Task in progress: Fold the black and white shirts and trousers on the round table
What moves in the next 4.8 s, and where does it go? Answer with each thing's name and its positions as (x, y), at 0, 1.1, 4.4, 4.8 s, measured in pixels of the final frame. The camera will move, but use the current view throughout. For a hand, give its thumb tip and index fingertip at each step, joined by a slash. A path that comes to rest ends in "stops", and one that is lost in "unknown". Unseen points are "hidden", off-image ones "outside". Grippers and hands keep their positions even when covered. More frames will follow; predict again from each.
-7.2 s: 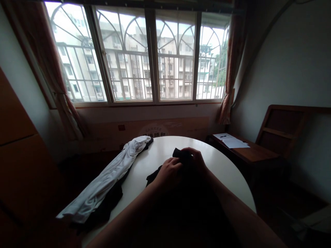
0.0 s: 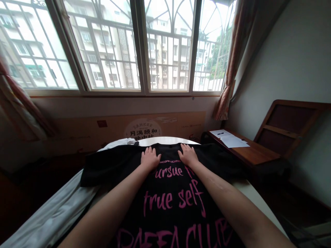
black T-shirt with pink lettering: (173, 220) (176, 232) stops
right hand: (179, 151)/(181, 144) outside unknown

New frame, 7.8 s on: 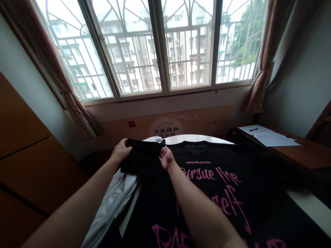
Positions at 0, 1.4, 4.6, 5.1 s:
black T-shirt with pink lettering: (209, 224) (212, 224) (214, 227) (215, 229)
left hand: (130, 149)/(128, 141) (153, 139)/(153, 138) (150, 179)/(157, 169) (166, 186)/(164, 179)

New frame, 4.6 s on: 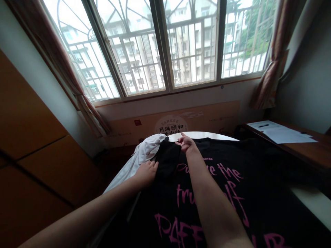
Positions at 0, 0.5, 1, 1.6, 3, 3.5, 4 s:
black T-shirt with pink lettering: (215, 220) (215, 221) (213, 220) (209, 217) stops
left hand: (153, 174)/(160, 164) (167, 179)/(166, 173) (165, 173)/(169, 173) (175, 152)/(171, 146) (180, 172)/(177, 161) (181, 173)/(178, 161) (179, 171)/(177, 160)

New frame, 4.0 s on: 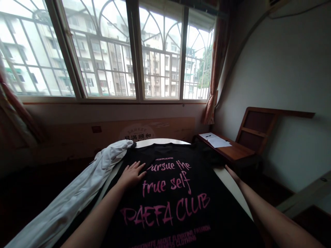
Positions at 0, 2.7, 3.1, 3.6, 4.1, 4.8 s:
black T-shirt with pink lettering: (167, 207) (165, 203) (166, 201) (167, 198) (166, 201) (166, 204)
left hand: (146, 172)/(145, 163) (195, 153)/(191, 147) (195, 151)/(192, 146) (191, 143)/(192, 143) (182, 138)/(186, 140) (189, 150)/(189, 146)
right hand: (223, 163)/(217, 165) (219, 149)/(214, 148) (221, 147)/(214, 146) (216, 140)/(209, 138) (201, 139)/(200, 133) (210, 163)/(205, 159)

